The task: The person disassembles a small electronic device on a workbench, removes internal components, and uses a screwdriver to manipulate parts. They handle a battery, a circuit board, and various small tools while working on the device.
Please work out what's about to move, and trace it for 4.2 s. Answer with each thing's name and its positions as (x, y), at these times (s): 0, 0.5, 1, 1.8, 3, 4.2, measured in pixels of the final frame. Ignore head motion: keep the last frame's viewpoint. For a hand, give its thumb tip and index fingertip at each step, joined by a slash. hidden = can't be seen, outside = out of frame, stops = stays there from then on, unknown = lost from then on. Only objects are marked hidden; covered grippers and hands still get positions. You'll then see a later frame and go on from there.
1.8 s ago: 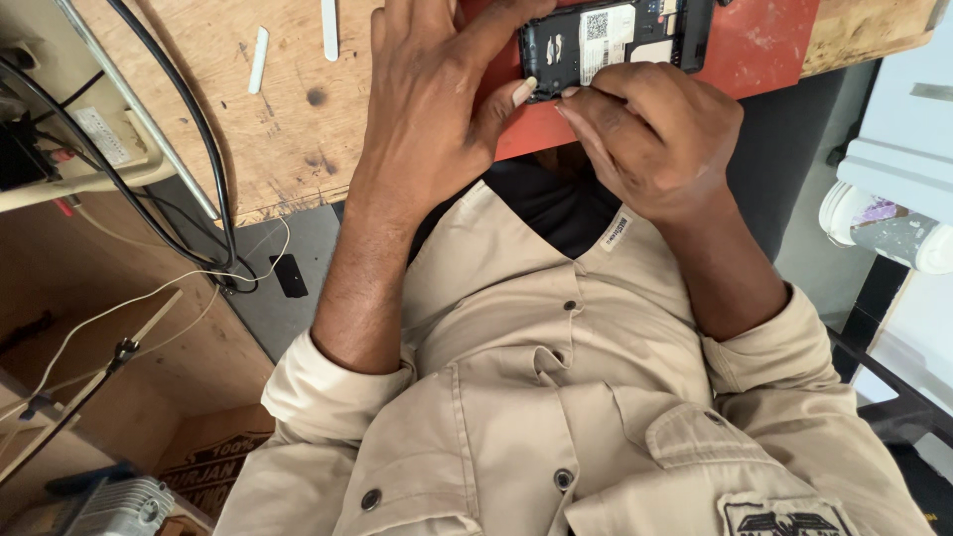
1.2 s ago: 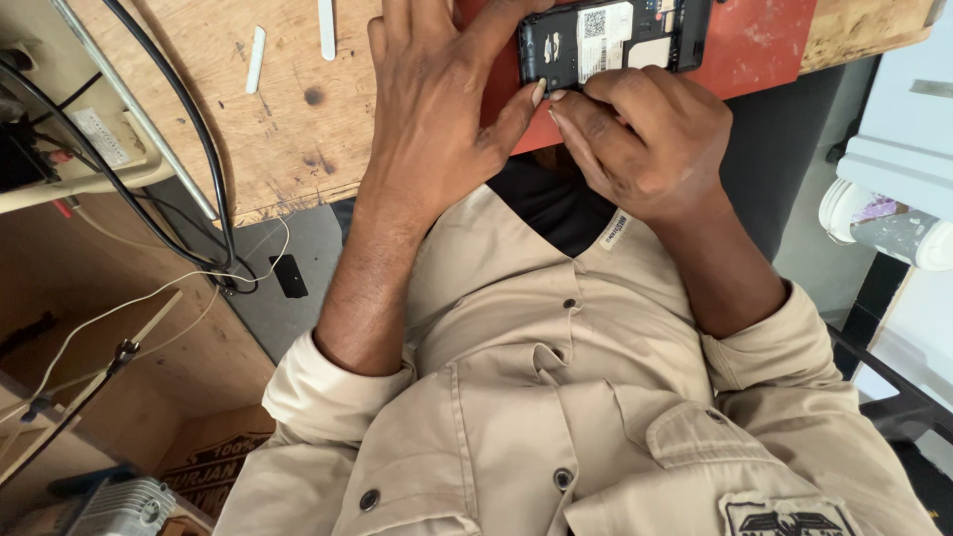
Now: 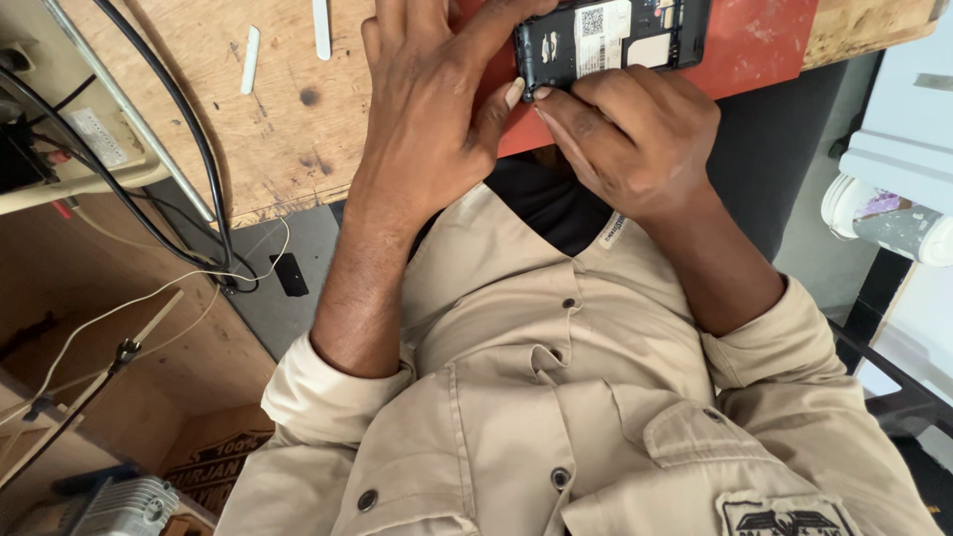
right hand: (541, 102)/(549, 93) (557, 93)/(566, 94) (556, 94)/(568, 92) (545, 93)/(558, 85) (569, 88)/(561, 91) (563, 88)/(549, 83)

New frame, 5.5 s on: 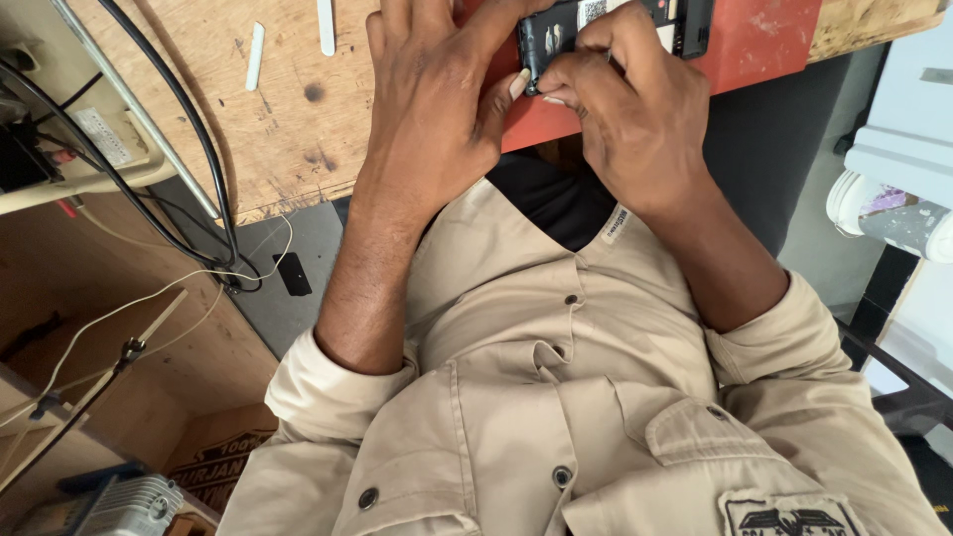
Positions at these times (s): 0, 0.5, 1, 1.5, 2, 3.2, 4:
tiny black phone component: (535, 89) (546, 90) (558, 90) (542, 87) (539, 86) (557, 86) (552, 86)
left hand: (505, 83)/(529, 11) (500, 83)/(529, 7) (555, 105)/(548, 73) (525, 109)/(518, 98) (524, 105)/(514, 100) (537, 91)/(528, 82) (549, 96)/(539, 77)
right hand: (560, 73)/(562, 77) (557, 79)/(570, 81) (560, 74)/(578, 70) (572, 84)/(582, 72) (550, 91)/(561, 84) (570, 82)/(579, 66) (566, 85)/(567, 67)

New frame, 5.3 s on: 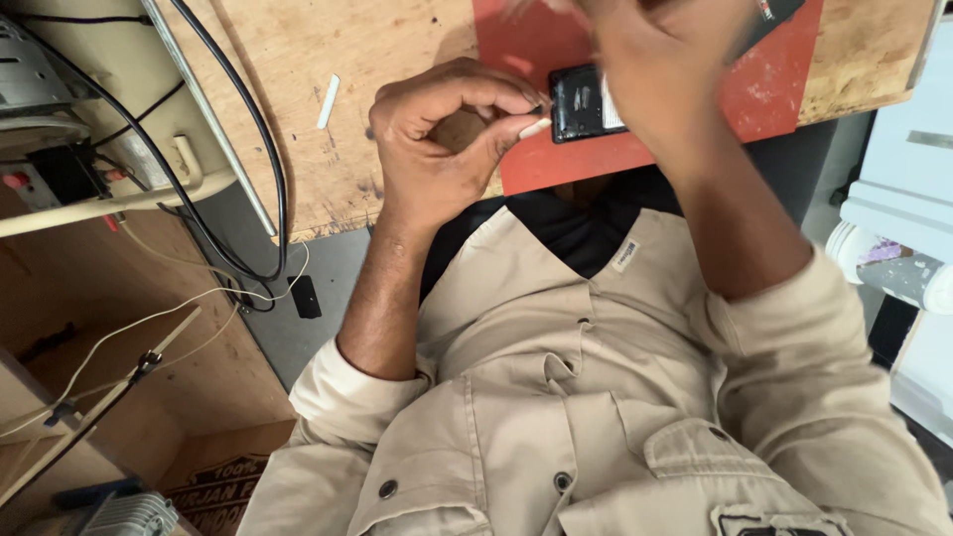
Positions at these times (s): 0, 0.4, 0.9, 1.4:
tiny black phone component: (538, 109) (542, 115) (549, 121) (571, 127)
long metal tweezers: hidden (739, 112) (719, 127) (734, 143)
left hand: (540, 116)/(526, 102) (539, 122)/(526, 104) (538, 125)/(530, 111) (530, 106)/(523, 74)
right hand: outside/(609, 16) (626, 111)/(682, 81) (605, 127)/(655, 96) (629, 143)/(679, 122)

